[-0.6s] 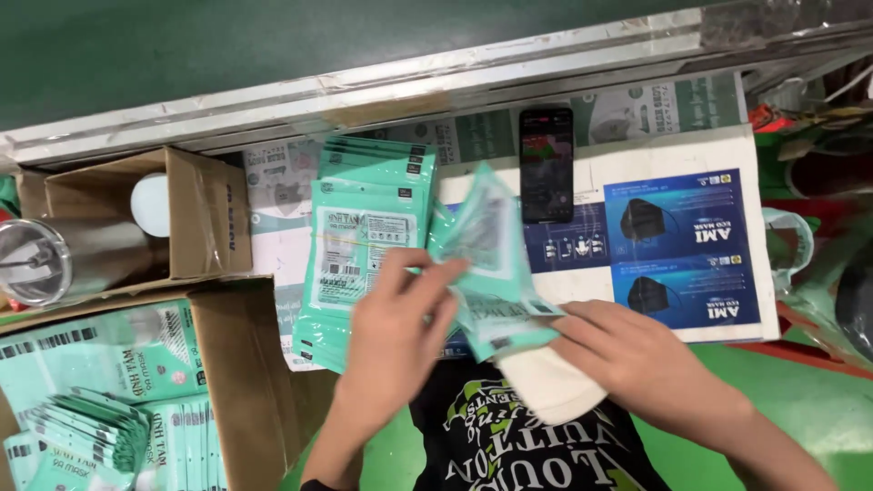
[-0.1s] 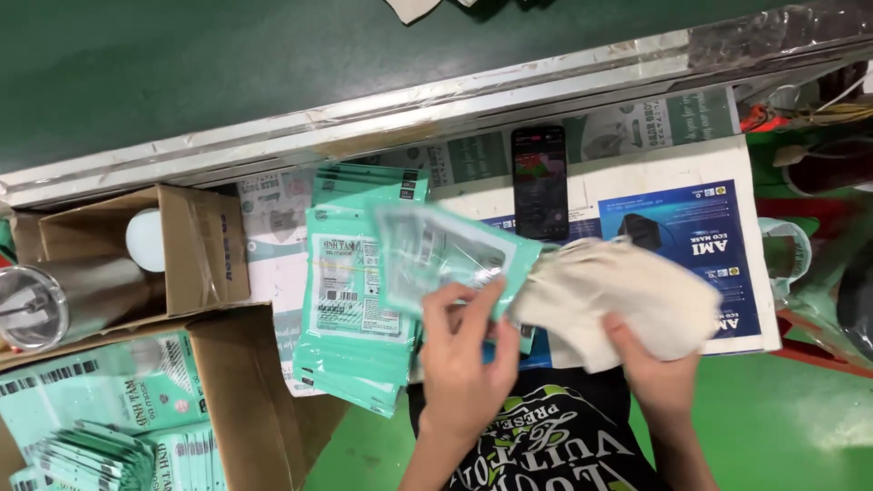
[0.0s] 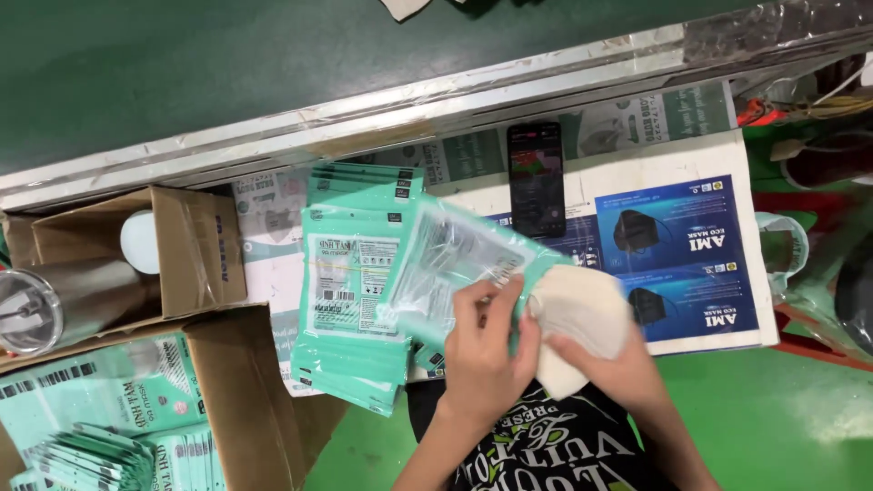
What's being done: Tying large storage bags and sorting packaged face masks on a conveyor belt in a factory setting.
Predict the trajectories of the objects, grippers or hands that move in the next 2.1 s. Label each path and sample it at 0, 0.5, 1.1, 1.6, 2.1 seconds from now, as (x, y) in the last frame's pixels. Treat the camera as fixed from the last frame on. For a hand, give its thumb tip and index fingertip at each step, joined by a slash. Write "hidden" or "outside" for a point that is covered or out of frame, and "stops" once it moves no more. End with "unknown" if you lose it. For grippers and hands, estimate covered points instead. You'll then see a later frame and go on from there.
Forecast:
teal and clear plastic mask pouch: (467, 273) (442, 265) (507, 325) (546, 337) (548, 330)
stack of cream face masks: (576, 325) (519, 321) hidden hidden hidden
left hand: (523, 314)/(515, 280) (517, 325)/(518, 300) (527, 344)/(520, 305) (535, 331)/(535, 319) (539, 350)/(545, 343)
right hand: (566, 327)/(574, 287) (532, 325)/(530, 279) (546, 343)/(543, 324) (572, 329)/(570, 309) (568, 340)/(568, 327)

